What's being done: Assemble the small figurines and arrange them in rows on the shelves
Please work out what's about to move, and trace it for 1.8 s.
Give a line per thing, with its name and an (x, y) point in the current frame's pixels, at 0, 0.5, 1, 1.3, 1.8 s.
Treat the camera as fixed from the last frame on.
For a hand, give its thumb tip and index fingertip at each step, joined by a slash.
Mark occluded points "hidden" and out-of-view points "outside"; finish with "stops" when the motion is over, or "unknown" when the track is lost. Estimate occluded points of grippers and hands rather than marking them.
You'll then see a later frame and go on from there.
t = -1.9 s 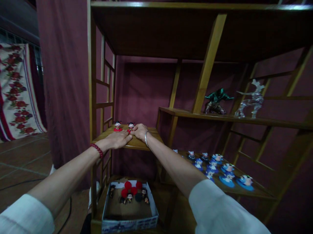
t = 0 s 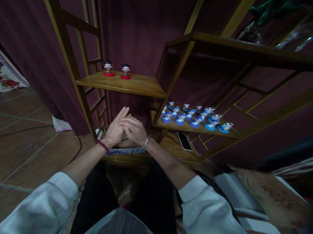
right hand: (124, 126)/(117, 125) (135, 139)/(134, 136) (137, 138)/(135, 135) stops

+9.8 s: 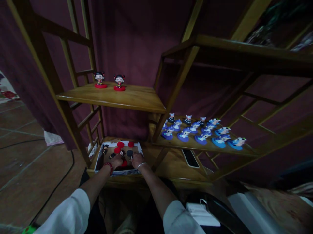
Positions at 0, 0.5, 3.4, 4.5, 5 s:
round black base: (130, 153) (130, 153) (125, 158) stops

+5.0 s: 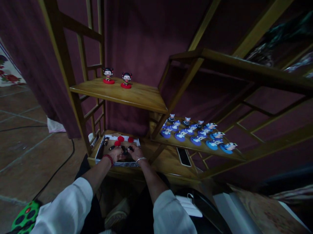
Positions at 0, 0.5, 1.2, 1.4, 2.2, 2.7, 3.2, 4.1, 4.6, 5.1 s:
black-haired doll figurine in dark outfit: (130, 150) (131, 150) (129, 143) (127, 145) (132, 146) (140, 149) (130, 147) (132, 146) (133, 144) (134, 144)
round black base: (124, 150) (125, 151) (122, 144) (119, 146) (123, 145) (130, 146) (122, 144) (124, 143) stops
left hand: (124, 153)/(125, 149) (124, 150)/(124, 148) (119, 146)/(120, 142) (117, 148)/(117, 144) (120, 148)/(123, 141) (127, 150)/(129, 142) (120, 147)/(122, 139) (122, 146)/(123, 139) stops
right hand: (129, 151)/(128, 147) (129, 151)/(129, 148) (127, 146)/(127, 142) (125, 147)/(125, 142) (132, 148)/(129, 141) (139, 150)/(136, 143) (129, 150)/(127, 143) (130, 147)/(129, 142) (131, 146)/(130, 142) (131, 145)/(130, 141)

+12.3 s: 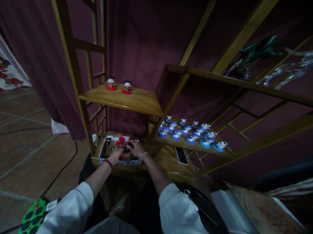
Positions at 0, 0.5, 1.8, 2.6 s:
black-haired doll figurine in dark outfit: (129, 146) (128, 143) (128, 133) (136, 107)
round black base: hidden hidden (126, 141) (133, 117)
left hand: (125, 149)/(126, 146) (125, 147)/(127, 143) (124, 141)/(124, 134) (130, 118)/(130, 110)
right hand: (129, 147)/(127, 143) (126, 147)/(126, 139) (125, 146)/(127, 120) (133, 123)/(134, 93)

